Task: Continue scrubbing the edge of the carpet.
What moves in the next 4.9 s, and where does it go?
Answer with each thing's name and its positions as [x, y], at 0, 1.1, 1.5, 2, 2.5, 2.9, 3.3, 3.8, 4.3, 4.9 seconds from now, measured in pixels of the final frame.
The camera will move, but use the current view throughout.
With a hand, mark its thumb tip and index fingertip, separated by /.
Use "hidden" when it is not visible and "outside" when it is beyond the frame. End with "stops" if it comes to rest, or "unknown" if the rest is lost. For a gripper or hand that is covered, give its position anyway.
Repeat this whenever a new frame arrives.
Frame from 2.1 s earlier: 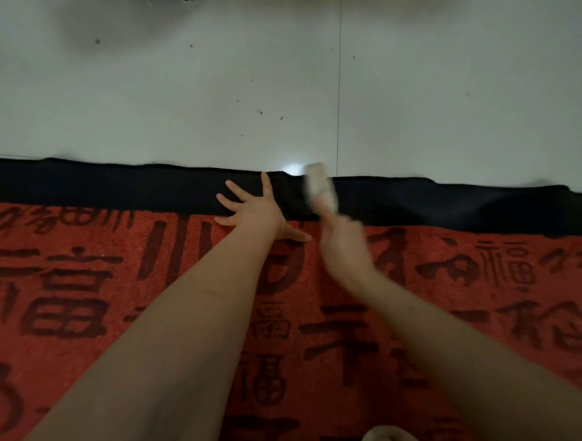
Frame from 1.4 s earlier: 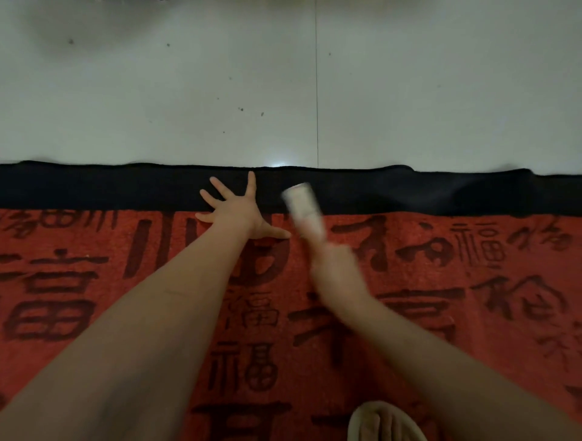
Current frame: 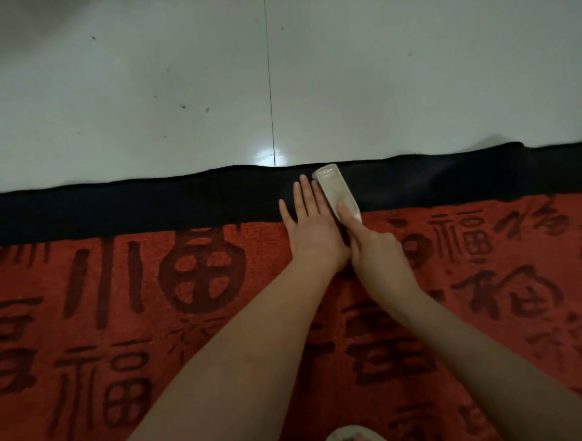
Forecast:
beige scrub brush: [338, 195] [419, 178] [440, 171] [404, 177] [413, 192] [425, 187] [438, 162] [446, 191] [405, 181] [376, 204]
left hand: [355, 234]/[309, 177] [368, 258]/[322, 178] [369, 257]/[349, 168] [390, 224]/[369, 160] [389, 230]/[380, 160] [402, 241]/[390, 159] [404, 244]/[395, 155] [410, 244]/[398, 157] [385, 221]/[375, 158] [357, 223]/[344, 159]
right hand: [349, 234]/[335, 199] [430, 216]/[421, 179] [442, 207]/[432, 173] [406, 205]/[400, 175] [409, 227]/[404, 198] [420, 219]/[418, 188] [438, 190]/[431, 166] [443, 223]/[438, 196] [405, 208]/[397, 182] [377, 238]/[367, 204]

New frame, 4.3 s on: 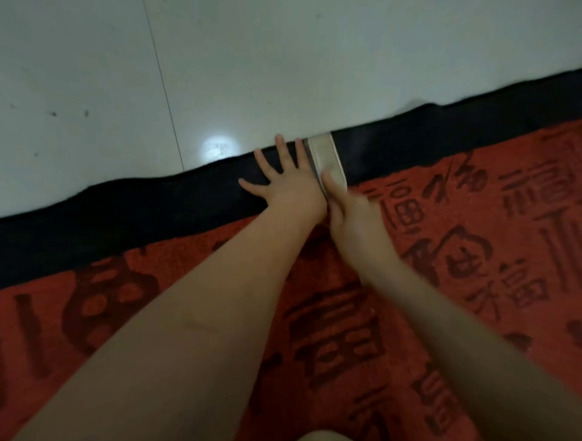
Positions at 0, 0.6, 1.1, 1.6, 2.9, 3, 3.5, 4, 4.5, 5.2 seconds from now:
beige scrub brush: [327, 164] [298, 197] [270, 140] [228, 188] [290, 148] [219, 189] [349, 137] [320, 154] [400, 127] [287, 156]
left hand: [318, 209]/[296, 141] [289, 217]/[262, 149] [293, 241]/[243, 153] [244, 258]/[191, 170] [236, 265]/[195, 169] [234, 263]/[193, 169] [247, 257]/[188, 170] [325, 230]/[290, 141] [317, 234]/[284, 145] [242, 270]/[188, 181]
right hand: [332, 194]/[320, 166] [306, 233]/[290, 198] [282, 168]/[270, 145] [238, 219]/[222, 188] [292, 187]/[281, 154] [250, 224]/[221, 191] [355, 169]/[347, 147] [333, 188]/[317, 157] [401, 163]/[394, 135] [292, 193]/[281, 166]

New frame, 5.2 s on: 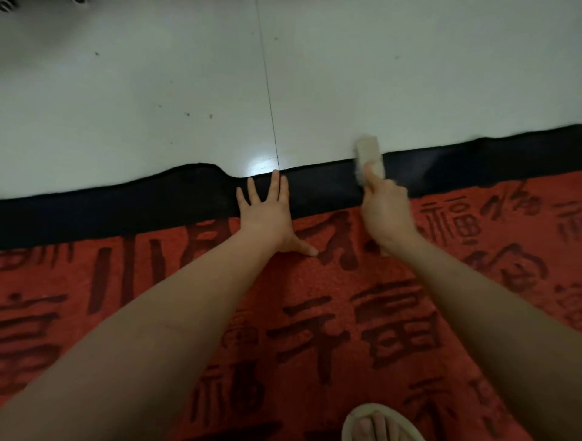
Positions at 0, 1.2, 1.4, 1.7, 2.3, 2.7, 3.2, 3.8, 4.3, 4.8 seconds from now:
beige scrub brush: [369, 161] [257, 194] [299, 184] [349, 164] [236, 174] [254, 172] [263, 192] [287, 190] [260, 211] [279, 161]
left hand: [317, 251]/[282, 173] [275, 253]/[222, 180] [285, 257]/[251, 187] [304, 245]/[265, 170] [262, 231]/[223, 169] [269, 234]/[228, 168] [271, 236]/[234, 175] [269, 255]/[216, 181] [266, 253]/[216, 180] [260, 236]/[211, 172]
right hand: [369, 192]/[361, 169] [277, 232]/[258, 199] [308, 226]/[290, 186] [356, 208]/[339, 168] [245, 204]/[233, 180] [263, 203]/[254, 172] [273, 224]/[263, 193] [288, 221]/[282, 189] [284, 240]/[265, 210] [293, 188]/[282, 166]

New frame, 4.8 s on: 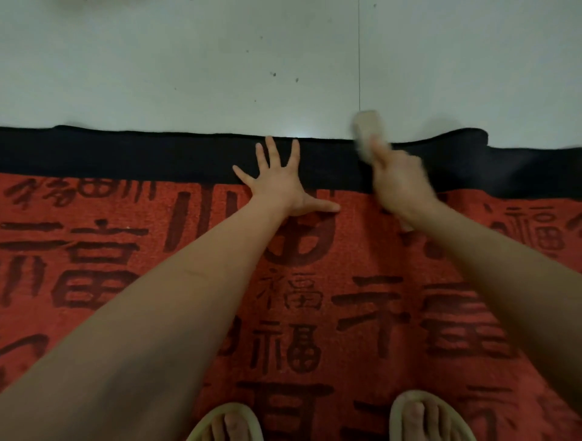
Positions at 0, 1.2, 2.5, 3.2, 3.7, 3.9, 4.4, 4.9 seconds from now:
beige scrub brush: [369, 136] [370, 142] [297, 163] [254, 169] [218, 167] [259, 163] [217, 156] [275, 129]
left hand: [335, 210]/[293, 138] [339, 205]/[283, 137] [283, 212]/[216, 147] [298, 247]/[319, 199] [294, 243]/[318, 204] [295, 242]/[322, 202] [296, 242]/[324, 203] [289, 223]/[327, 180]
right hand: [379, 167]/[369, 142] [375, 169]/[368, 143] [311, 192]/[297, 159] [275, 172]/[249, 159] [243, 166]/[219, 164] [286, 164]/[260, 161] [237, 153]/[219, 152] [296, 128]/[279, 122]

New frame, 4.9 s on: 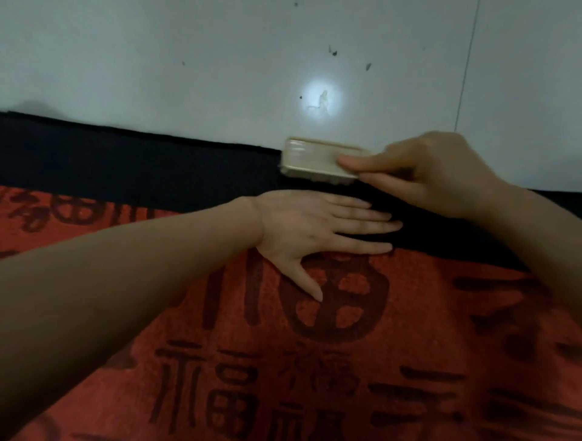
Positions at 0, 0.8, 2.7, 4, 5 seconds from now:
beige scrub brush: [329, 161] [346, 141] [219, 157] [165, 197] [200, 173]
left hand: [330, 294]/[389, 237] [333, 291]/[391, 231] [262, 262]/[303, 212] [243, 222]/[108, 187] [235, 187]/[102, 155]
right hand: [362, 168]/[336, 149] [375, 156]/[351, 131] [236, 168]/[214, 157] [186, 212]/[168, 202] [238, 192]/[202, 170]

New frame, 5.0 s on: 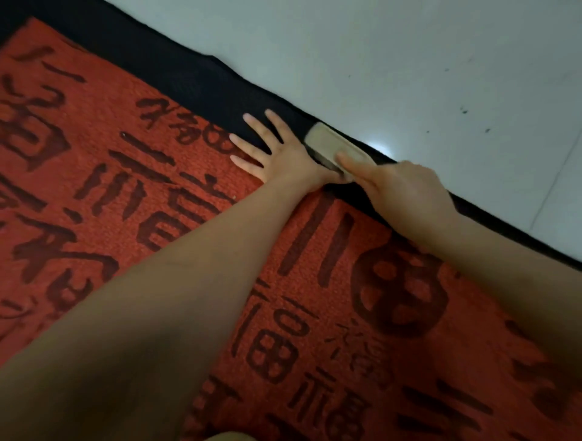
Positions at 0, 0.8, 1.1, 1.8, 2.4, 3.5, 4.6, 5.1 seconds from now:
beige scrub brush: [338, 153] [350, 137] [337, 119] [415, 165] [463, 214] [496, 225] [368, 163] [369, 115]
left hand: [351, 176]/[264, 114] [355, 179]/[269, 111] [354, 180]/[270, 111] [353, 176]/[311, 119] [414, 258]/[396, 166] [383, 251]/[377, 157] [317, 219]/[277, 122] [301, 212]/[245, 118]
right hand: [361, 178]/[340, 151] [373, 168]/[358, 135] [358, 149]/[343, 126] [420, 216]/[420, 165] [461, 259]/[466, 215] [491, 265]/[494, 232] [382, 211]/[371, 172] [371, 160]/[365, 121]

